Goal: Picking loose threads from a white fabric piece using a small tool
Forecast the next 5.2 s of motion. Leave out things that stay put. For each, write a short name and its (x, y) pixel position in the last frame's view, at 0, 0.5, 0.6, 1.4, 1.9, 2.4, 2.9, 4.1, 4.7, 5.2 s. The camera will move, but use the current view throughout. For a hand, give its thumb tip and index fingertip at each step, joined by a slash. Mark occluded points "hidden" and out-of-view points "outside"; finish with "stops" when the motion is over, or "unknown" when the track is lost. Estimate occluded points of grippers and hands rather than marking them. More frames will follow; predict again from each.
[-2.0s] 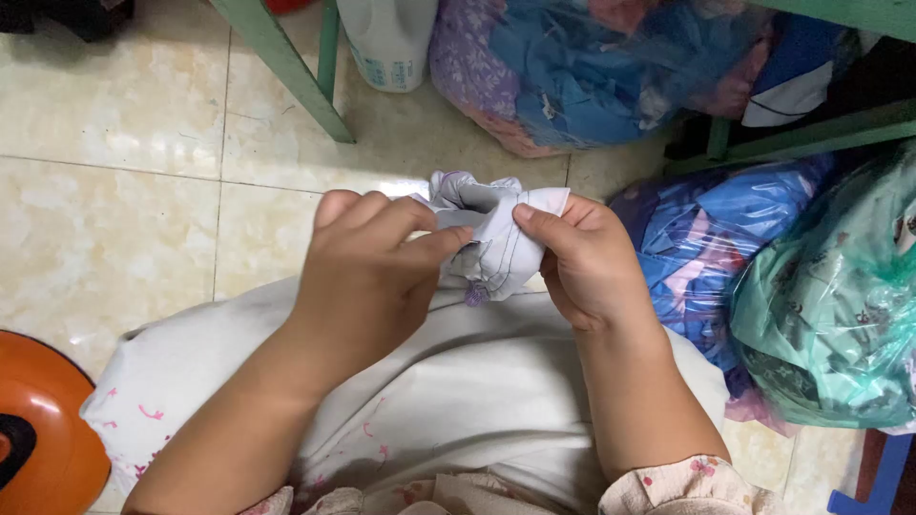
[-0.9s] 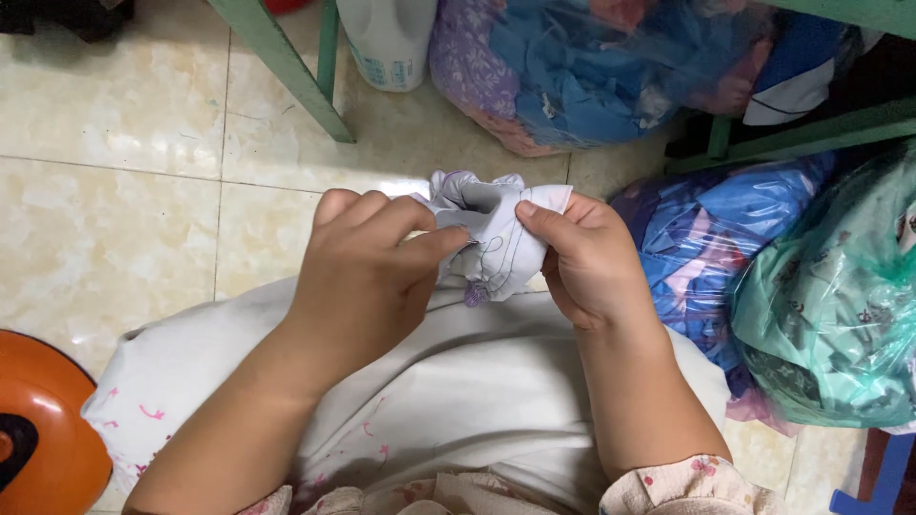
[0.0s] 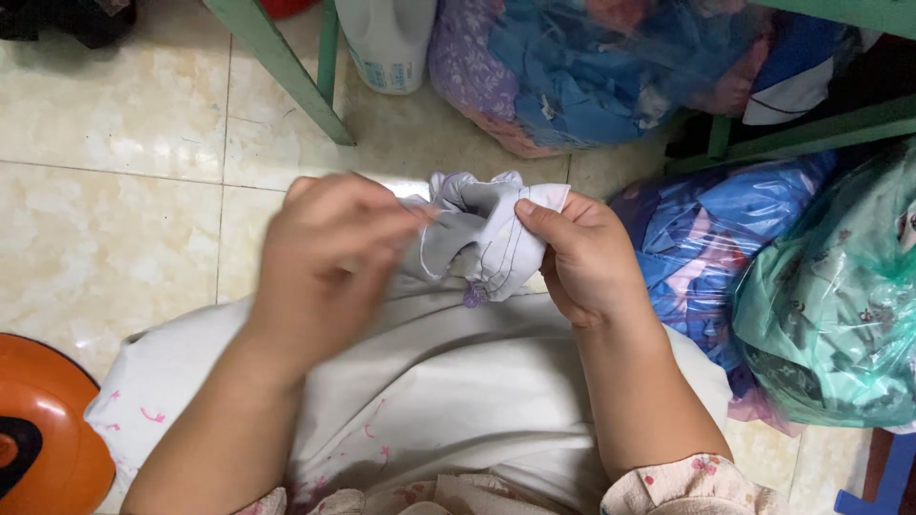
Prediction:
small seam ripper with cream handle: (470, 245) (470, 244) (470, 244) (471, 245) (471, 243) (470, 242) hidden (475, 243) (445, 240) (422, 238)
left hand: (405, 232)/(432, 217) (432, 241)/(467, 238) (428, 240)/(465, 240) (423, 244)/(466, 240) (424, 252)/(478, 252) (419, 243)/(466, 240) (428, 244)/(469, 237) (430, 242)/(468, 237) (411, 250)/(419, 233) (468, 227)/(457, 248)
right hand: (519, 208)/(515, 213) (517, 210)/(511, 215) (518, 209)/(513, 216) (518, 206)/(513, 217) (514, 209)/(507, 215) (521, 202)/(515, 206) (517, 204)/(513, 209) (521, 200)/(510, 201) (521, 197)/(512, 200) (497, 205)/(484, 206)

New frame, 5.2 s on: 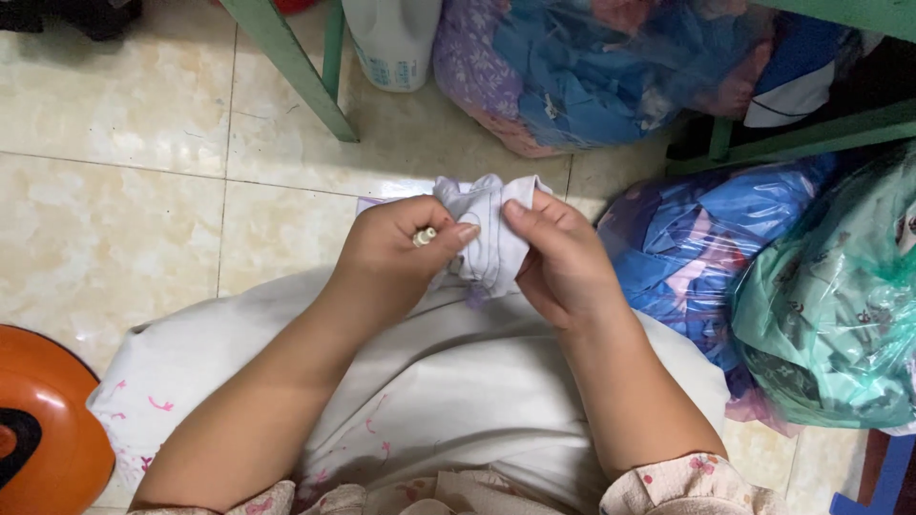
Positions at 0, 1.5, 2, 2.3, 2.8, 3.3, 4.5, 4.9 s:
white fabric piece with purple trim: (488, 232) (471, 236) (448, 246) (445, 249) (460, 253) (474, 247) stops
small seam ripper with cream handle: (425, 236) (455, 251) hidden hidden hidden (453, 253) (458, 250) (457, 246)
left hand: (471, 225)/(459, 246) (417, 257)/(445, 241) unknown
right hand: (500, 204)/(487, 205) (481, 252)/(468, 250) (478, 253)/(469, 248) (473, 258)/(463, 255) (488, 259)/(470, 256) (495, 249)/(478, 243) (498, 244)/(484, 249) (497, 243)/(483, 241)

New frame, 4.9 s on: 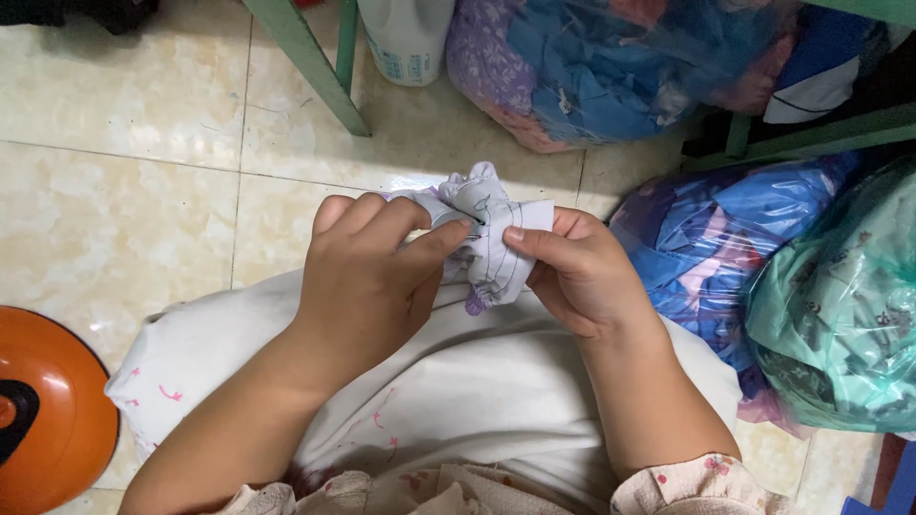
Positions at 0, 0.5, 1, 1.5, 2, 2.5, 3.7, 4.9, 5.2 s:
left hand: (429, 242)/(468, 224) (347, 199)/(352, 174) (424, 243)/(464, 224) (425, 239)/(466, 226) (420, 242)/(450, 228) (422, 243)/(465, 226) (431, 238)/(469, 222) (380, 215)/(412, 206) (427, 234)/(468, 223)
right hand: (508, 235)/(494, 233) (509, 230)/(500, 233) (508, 229)/(496, 233) (507, 230)/(494, 233) (504, 230)/(494, 235) (508, 227)/(498, 229) (506, 226)/(500, 222) stops

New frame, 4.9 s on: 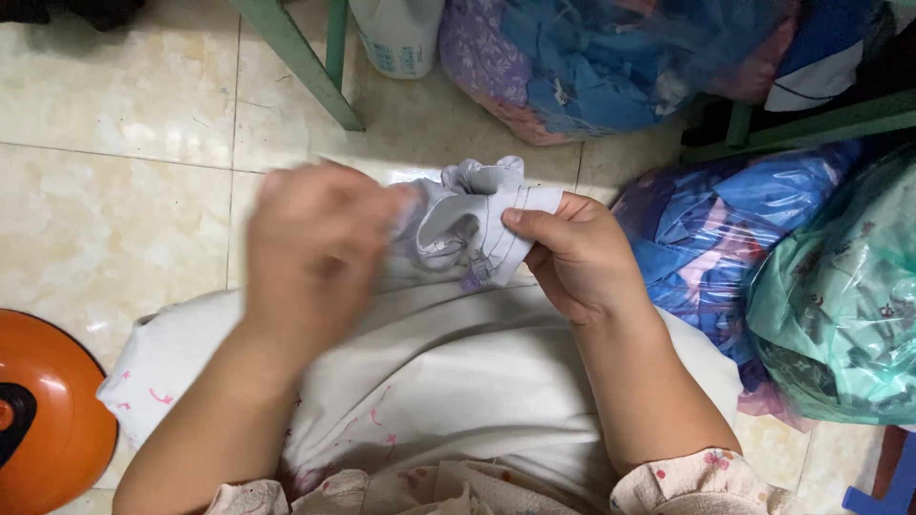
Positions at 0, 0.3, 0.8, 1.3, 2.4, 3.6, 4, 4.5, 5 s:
left hand: (370, 212)/(402, 202) (419, 231)/(461, 219) (425, 232)/(464, 222) (423, 234)/(466, 223) (415, 220)/(438, 203) (425, 230)/(464, 219) (424, 230)/(464, 219) (389, 207)/(402, 196) (423, 236)/(466, 224)

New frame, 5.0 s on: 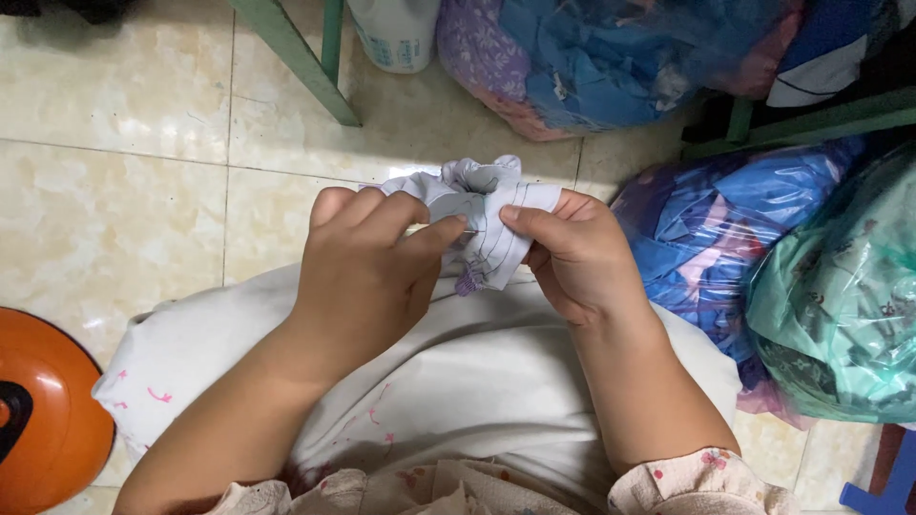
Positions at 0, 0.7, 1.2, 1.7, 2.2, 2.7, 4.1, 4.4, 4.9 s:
left hand: (418, 237)/(462, 225) (421, 235)/(460, 223) (408, 235)/(441, 217) (423, 245)/(468, 230) (417, 241)/(461, 223) (389, 211)/(402, 197) (409, 219)/(421, 199) (421, 235)/(462, 227) (432, 242)/(470, 235)

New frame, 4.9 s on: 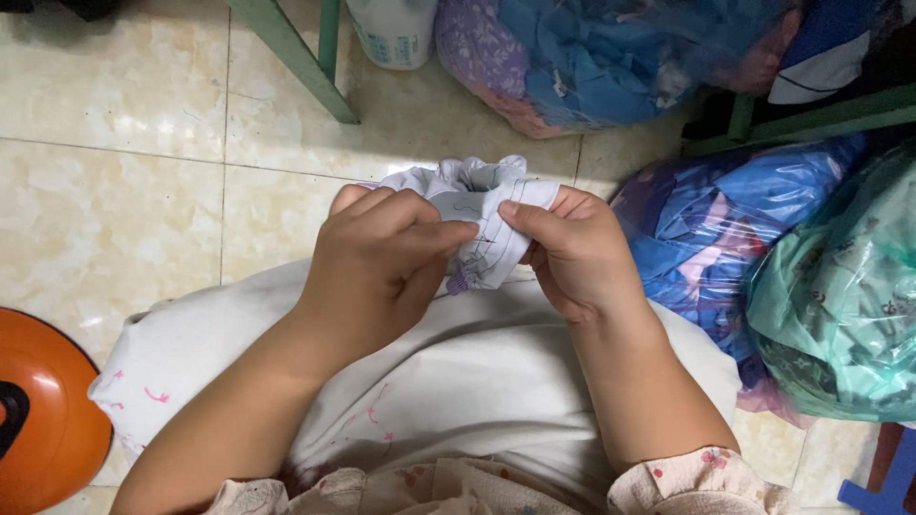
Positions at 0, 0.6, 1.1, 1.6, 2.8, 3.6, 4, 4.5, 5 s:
white fabric piece with purple trim: (487, 216) (486, 216) (484, 217) (478, 209) (496, 212) (475, 212) (467, 210) (459, 212) (502, 216)
small seam ripper with cream handle: (465, 233) (467, 234) hidden hidden (441, 245) hidden hidden hidden (443, 158)
left hand: (431, 241)/(469, 234) (418, 238)/(461, 227) (433, 239)/(469, 233) (438, 221)/(460, 202) (467, 236)/(476, 236) unknown
right hand: (503, 209)/(500, 208) (505, 206)/(500, 206) (502, 210)/(498, 209) (473, 240)/(473, 196) (493, 250)/(485, 201) (514, 230)/(508, 179) (507, 229)/(497, 182) (500, 210)/(494, 200) (522, 205)/(517, 207)

